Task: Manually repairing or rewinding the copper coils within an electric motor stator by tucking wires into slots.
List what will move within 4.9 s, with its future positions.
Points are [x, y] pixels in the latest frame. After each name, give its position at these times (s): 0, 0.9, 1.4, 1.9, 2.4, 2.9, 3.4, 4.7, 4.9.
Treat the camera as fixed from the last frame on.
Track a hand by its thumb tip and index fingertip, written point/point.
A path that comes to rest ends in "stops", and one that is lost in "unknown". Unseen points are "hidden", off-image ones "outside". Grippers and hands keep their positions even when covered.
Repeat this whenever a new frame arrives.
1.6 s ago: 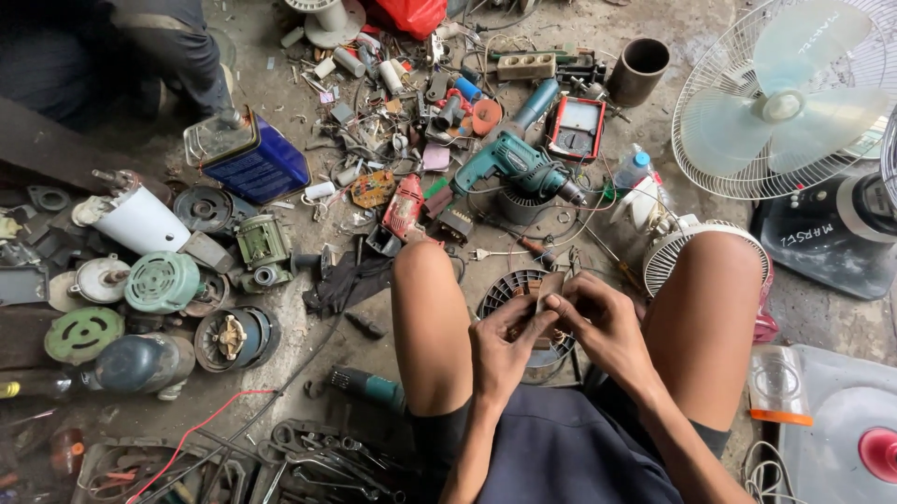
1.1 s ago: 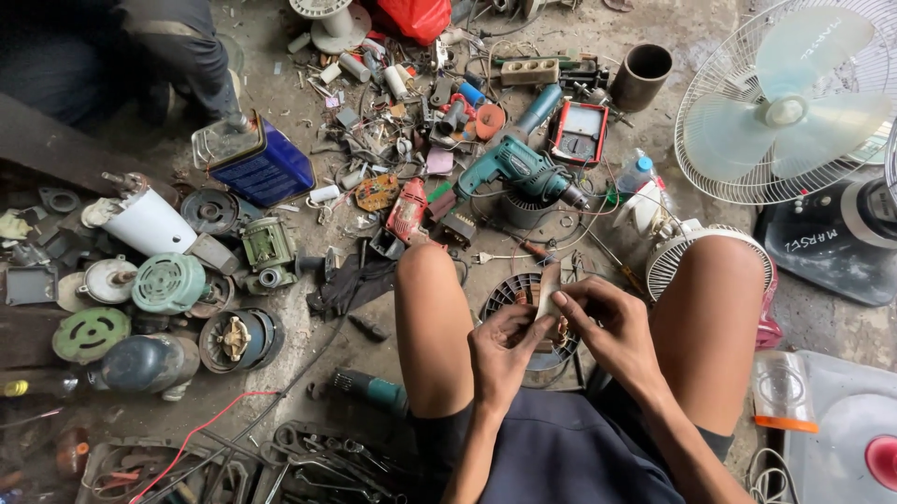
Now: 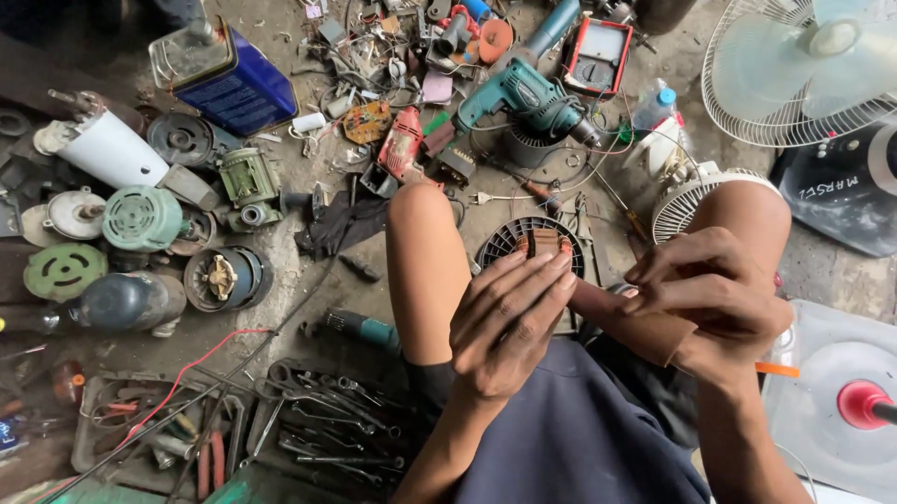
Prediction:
small piece of brown sandpaper: [594, 301] [598, 302] [598, 314] [581, 308] [566, 310] [564, 304] [577, 308] [564, 287] [562, 288]
left hand: [569, 282]/[574, 277] [582, 292]/[587, 289] [583, 316]/[593, 305] [568, 310]/[580, 291] [570, 312]/[569, 294] [560, 309]/[566, 278] [584, 330]/[582, 295] [548, 288]/[568, 265] [533, 289]/[551, 271]
right hand: [655, 343]/[644, 304] [640, 342]/[649, 325] [632, 328]/[623, 302] [613, 316]/[621, 301] [604, 318]/[608, 306] [574, 327]/[580, 300] [594, 306]/[592, 289] [579, 294]/[578, 275] [586, 291]/[578, 275]

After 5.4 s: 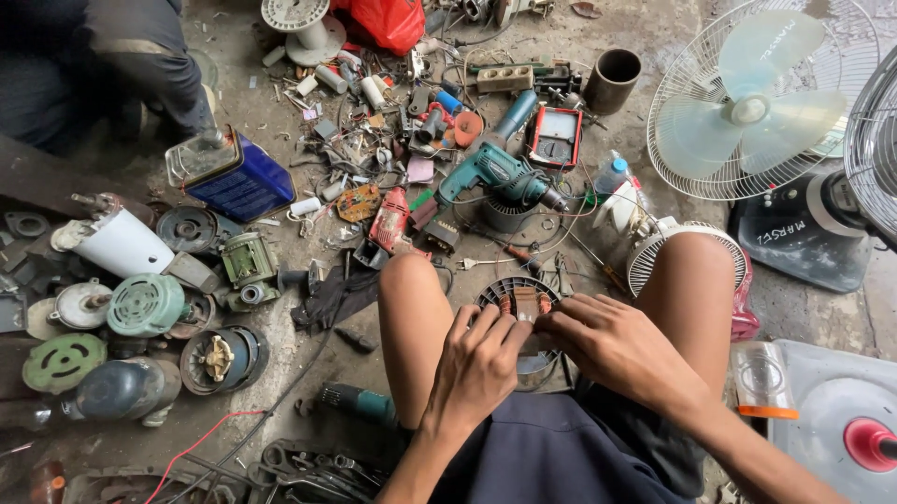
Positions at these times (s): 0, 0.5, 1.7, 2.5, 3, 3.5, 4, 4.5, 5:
small piece of brown sandpaper: [534, 336] [541, 358] [557, 388] [472, 330] [419, 294] [489, 287] [524, 290] [548, 305] [539, 311]
left hand: [511, 335]/[522, 328] [532, 356]/[525, 361] [558, 393]/[548, 389] [410, 396]/[406, 380] [418, 296]/[437, 287] [492, 285]/[489, 271] [525, 299]/[515, 283] [555, 325]/[540, 300] [539, 311]/[531, 293]
right hand: [547, 345]/[542, 322] [558, 377]/[544, 347] [564, 407]/[573, 398] [661, 477]/[651, 461] [637, 202]/[632, 171] [554, 272]/[546, 264] [541, 283]/[542, 287] [587, 268]/[548, 280] [565, 288]/[553, 287]

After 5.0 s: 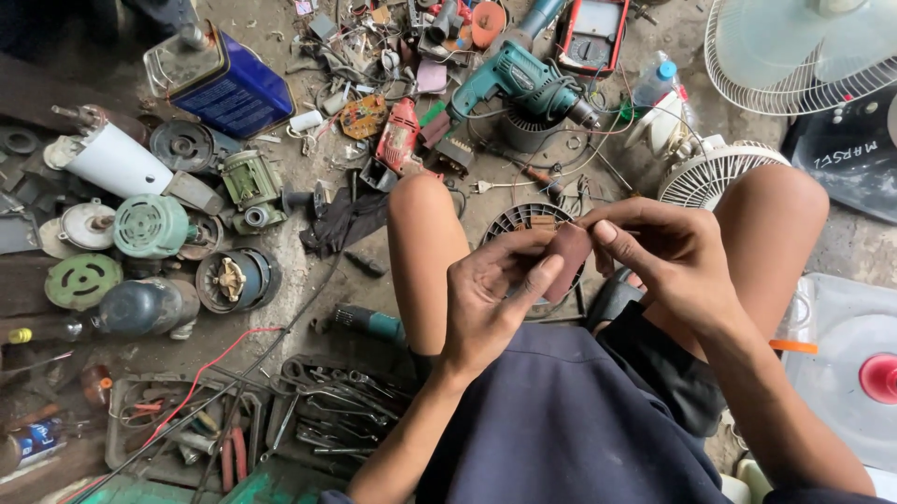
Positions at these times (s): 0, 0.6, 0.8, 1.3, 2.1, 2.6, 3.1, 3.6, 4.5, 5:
small piece of brown sandpaper: [566, 260] [564, 234] [556, 235] [611, 189] [546, 229] [548, 229] [551, 229] [553, 229] [561, 225] [565, 222]
left hand: [567, 264]/[559, 240] [561, 259]/[548, 225] [539, 239]/[535, 224] [499, 220]/[496, 208] [562, 281]/[514, 242] [559, 275]/[540, 257] [540, 268]/[540, 256] [554, 263]/[542, 271] [567, 268]/[548, 259] [566, 267]/[549, 257]
right hand: [601, 234]/[587, 231] [582, 222]/[584, 215] [582, 229]/[583, 225] [633, 176]/[639, 177] [543, 242]/[539, 232] [541, 249]/[530, 232] [547, 258]/[533, 238] [553, 232]/[549, 237] [551, 227]/[557, 211] [552, 237]/[564, 219]

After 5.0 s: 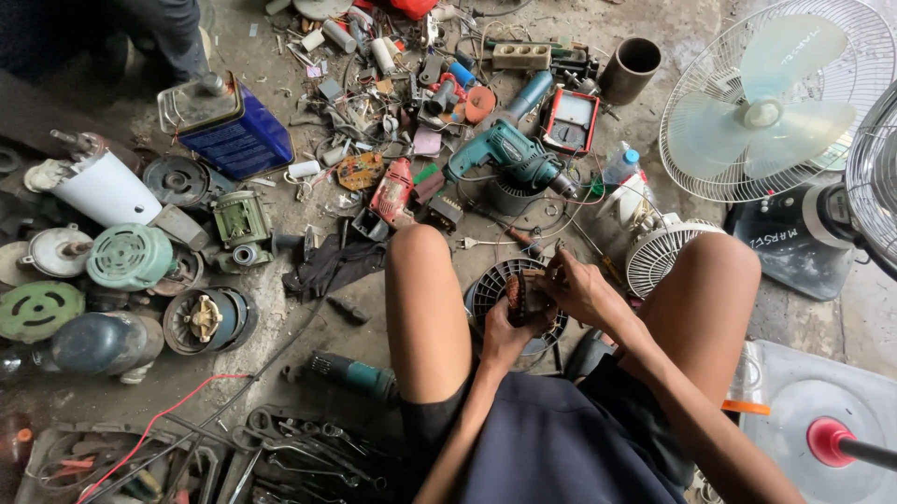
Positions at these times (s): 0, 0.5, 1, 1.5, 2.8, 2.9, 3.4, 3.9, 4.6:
small piece of brown sandpaper: [551, 273] [554, 273] [554, 282] [530, 284] [541, 258] [542, 262] [554, 269] [471, 266] [534, 270]
left hand: [554, 313]/[537, 305] [554, 314]/[539, 306] [559, 313]/[524, 291] [537, 298]/[532, 290] [527, 263]/[533, 270] [527, 264]/[533, 270] [557, 264]/[542, 249] [467, 263]/[455, 256] [521, 264]/[514, 268]
right hand: [540, 286]/[549, 271] [537, 291]/[550, 280] [557, 290]/[554, 270] [538, 290]/[546, 280] [572, 236]/[567, 241] [583, 234]/[572, 241] [607, 244]/[601, 251] unknown

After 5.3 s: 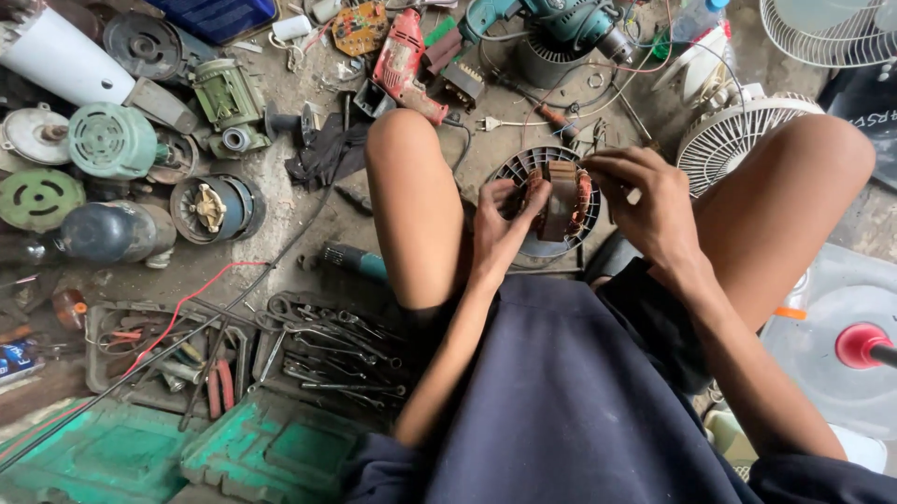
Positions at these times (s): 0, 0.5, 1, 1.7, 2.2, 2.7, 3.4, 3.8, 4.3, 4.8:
small piece of brown sandpaper: [589, 168] hidden hidden hidden [568, 173] [563, 177] [571, 178] [563, 177] [556, 174] [552, 173]
left hand: [555, 195]/[510, 182] [561, 231]/[549, 220] [553, 227]/[544, 219] [552, 227]/[540, 217] [568, 217]/[534, 226] [566, 221]/[529, 229] [567, 222]/[526, 229] [567, 223]/[529, 230] [565, 223]/[542, 223] [564, 223]/[539, 226]
right hand: [593, 175]/[582, 165] [565, 209]/[555, 193] [567, 218]/[553, 183] [569, 206]/[555, 191] [575, 175]/[572, 169] [573, 179]/[574, 179] [584, 174]/[585, 171] [577, 183]/[573, 167] [568, 178]/[567, 166] [561, 181]/[560, 172]

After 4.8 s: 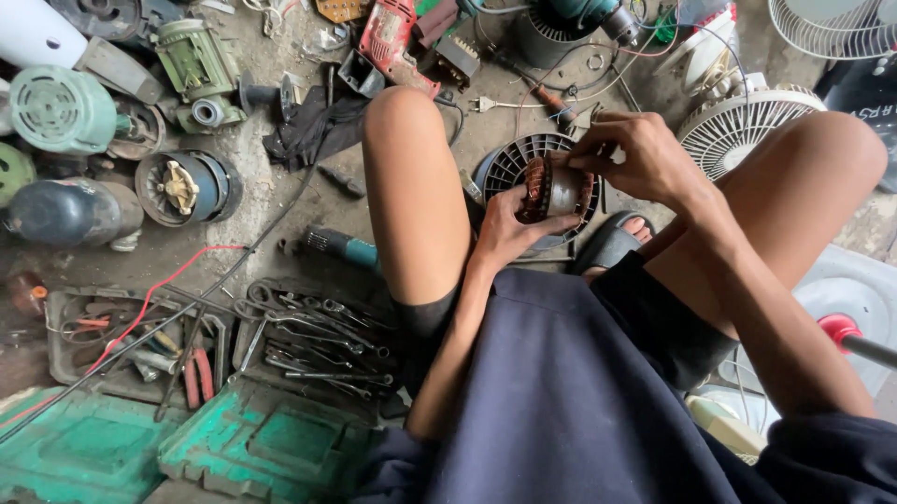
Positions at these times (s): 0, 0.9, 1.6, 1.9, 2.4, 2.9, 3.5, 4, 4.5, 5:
small piece of brown sandpaper: [562, 160] [551, 163] [567, 163] [552, 161] [559, 165] [555, 161] [557, 169] [575, 162] [598, 151] [612, 129]
right hand: [572, 168]/[571, 159] [558, 168]/[561, 159] [578, 164]/[581, 158] [565, 166]/[568, 158] [567, 170]/[570, 164] [563, 172]/[565, 164] [565, 173]/[567, 167] [590, 164]/[591, 156] [603, 165]/[612, 147] [622, 125]/[616, 118]

